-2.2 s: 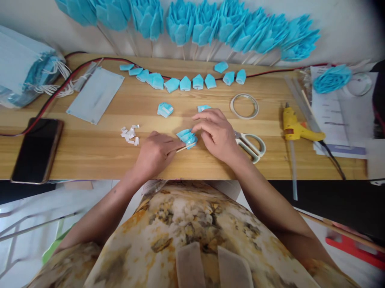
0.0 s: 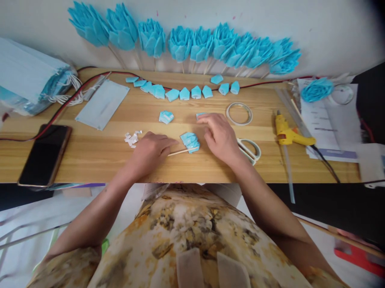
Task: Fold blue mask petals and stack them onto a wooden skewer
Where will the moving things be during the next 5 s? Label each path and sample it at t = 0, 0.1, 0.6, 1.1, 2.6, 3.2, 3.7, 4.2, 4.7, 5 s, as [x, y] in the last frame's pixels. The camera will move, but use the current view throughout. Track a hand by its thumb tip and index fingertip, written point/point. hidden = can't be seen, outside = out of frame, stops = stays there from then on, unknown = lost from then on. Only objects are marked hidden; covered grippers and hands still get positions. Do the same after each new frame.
folded blue mask petal: [201, 115] [201, 115] [201, 115] [198, 115] [197, 99] [197, 102] [197, 104] [197, 99] [193, 102] [189, 105]
left hand: [169, 144]/[176, 145] [169, 141]/[177, 140] [186, 99]/[191, 102] [184, 107]/[190, 107] [191, 114]/[193, 115] [190, 114]/[193, 116] [186, 116]/[191, 119] [183, 107]/[184, 113] [134, 131]/[130, 139] [141, 125]/[142, 116]
right hand: [209, 130]/[195, 124] [218, 121]/[204, 113] [211, 114]/[206, 108] [205, 116]/[204, 115] [200, 109]/[200, 115] [198, 114]/[197, 117] [197, 115]/[197, 119] [199, 109]/[201, 115] [198, 111]/[200, 116] [196, 114]/[197, 118]

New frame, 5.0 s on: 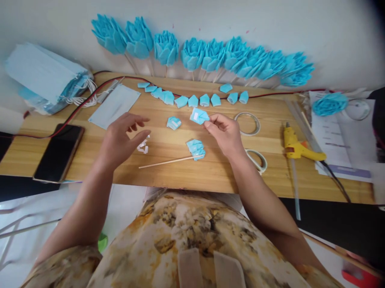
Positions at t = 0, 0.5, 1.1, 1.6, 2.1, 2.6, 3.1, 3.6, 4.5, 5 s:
left hand: [150, 131]/[151, 122] [195, 116]/[190, 123] [201, 120]/[191, 126] [201, 122]/[194, 125] [197, 122]/[197, 124] [195, 125]/[197, 127] [194, 126]/[196, 130] [194, 126]/[195, 132] [195, 123]/[194, 129] [143, 136]/[138, 139]

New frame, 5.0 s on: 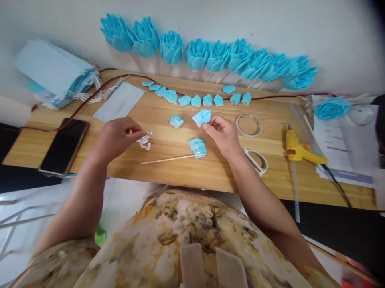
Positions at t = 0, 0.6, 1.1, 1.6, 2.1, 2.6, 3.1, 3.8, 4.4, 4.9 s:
folded blue mask petal: [202, 118] [195, 123] [198, 122] [193, 126] [193, 138] [194, 138] [194, 137] [193, 139] stops
left hand: [145, 133]/[140, 136] [147, 125]/[150, 121] [192, 119]/[191, 124] [186, 123]/[186, 130] [189, 134]/[188, 141] [188, 135]/[185, 141] [186, 134]/[184, 141] [181, 135]/[186, 137] [180, 144]/[187, 144] [179, 143]/[188, 144]
right hand: [201, 125]/[205, 130] [195, 130]/[201, 134] [197, 130]/[200, 134] [201, 139]/[199, 141] [201, 144]/[200, 148] [200, 141]/[200, 143] [200, 141]/[200, 144] [202, 141]/[201, 143] [202, 137]/[200, 139] [202, 136]/[192, 142]

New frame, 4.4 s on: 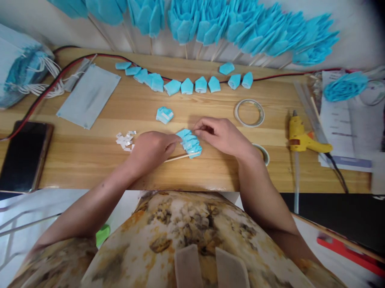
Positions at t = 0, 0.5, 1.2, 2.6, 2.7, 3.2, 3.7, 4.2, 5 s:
folded blue mask petal: [165, 115] [165, 115] [165, 115] [189, 112] [192, 114] [191, 116] [188, 113] [196, 104] [198, 110]
left hand: [171, 142]/[179, 141] [170, 142]/[180, 141] [172, 145]/[180, 144] [180, 118]/[178, 120] [182, 119]/[180, 121] [191, 123]/[192, 100] [182, 114]/[185, 87] [184, 115]/[182, 120] [189, 120]/[191, 123]
right hand: [196, 133]/[194, 134] [196, 132]/[185, 139] [209, 124]/[197, 129] [203, 112]/[195, 113] [203, 113]/[198, 116] [201, 117]/[206, 125] [196, 122]/[196, 128] [204, 114]/[206, 120] [198, 122]/[198, 128]

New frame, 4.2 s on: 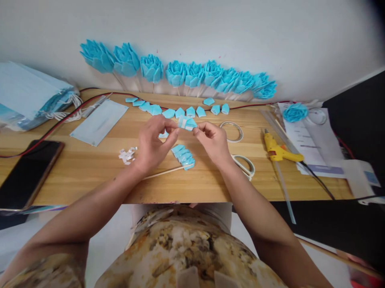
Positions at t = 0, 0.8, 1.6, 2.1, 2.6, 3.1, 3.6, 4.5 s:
folded blue mask petal: [187, 123] [189, 128] [189, 128] [183, 127] [184, 131] [182, 129] [186, 126] [189, 129]
left hand: [178, 129]/[177, 133] [182, 135]/[184, 137] [181, 134]/[184, 139] [185, 135]/[181, 136] [184, 137]/[182, 139] [183, 135]/[177, 140] [181, 136]/[185, 136] [180, 136]/[182, 139]
right hand: [193, 130]/[195, 135] [189, 136]/[190, 141] [190, 136]/[190, 141] [189, 135]/[190, 139] [186, 139]/[192, 143] [188, 136]/[190, 140] [190, 134]/[192, 139] [189, 137]/[189, 142]

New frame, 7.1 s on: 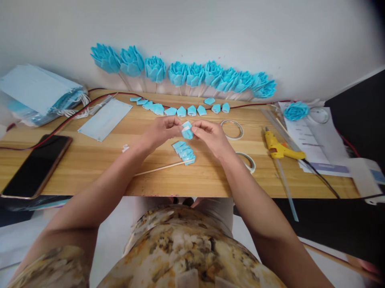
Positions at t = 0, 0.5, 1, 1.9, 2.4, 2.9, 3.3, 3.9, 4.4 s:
left hand: [185, 128]/[182, 131] [181, 126]/[182, 130] [183, 127]/[185, 130] [181, 129]/[184, 131] [181, 130]/[183, 132] [178, 131]/[181, 134] stops

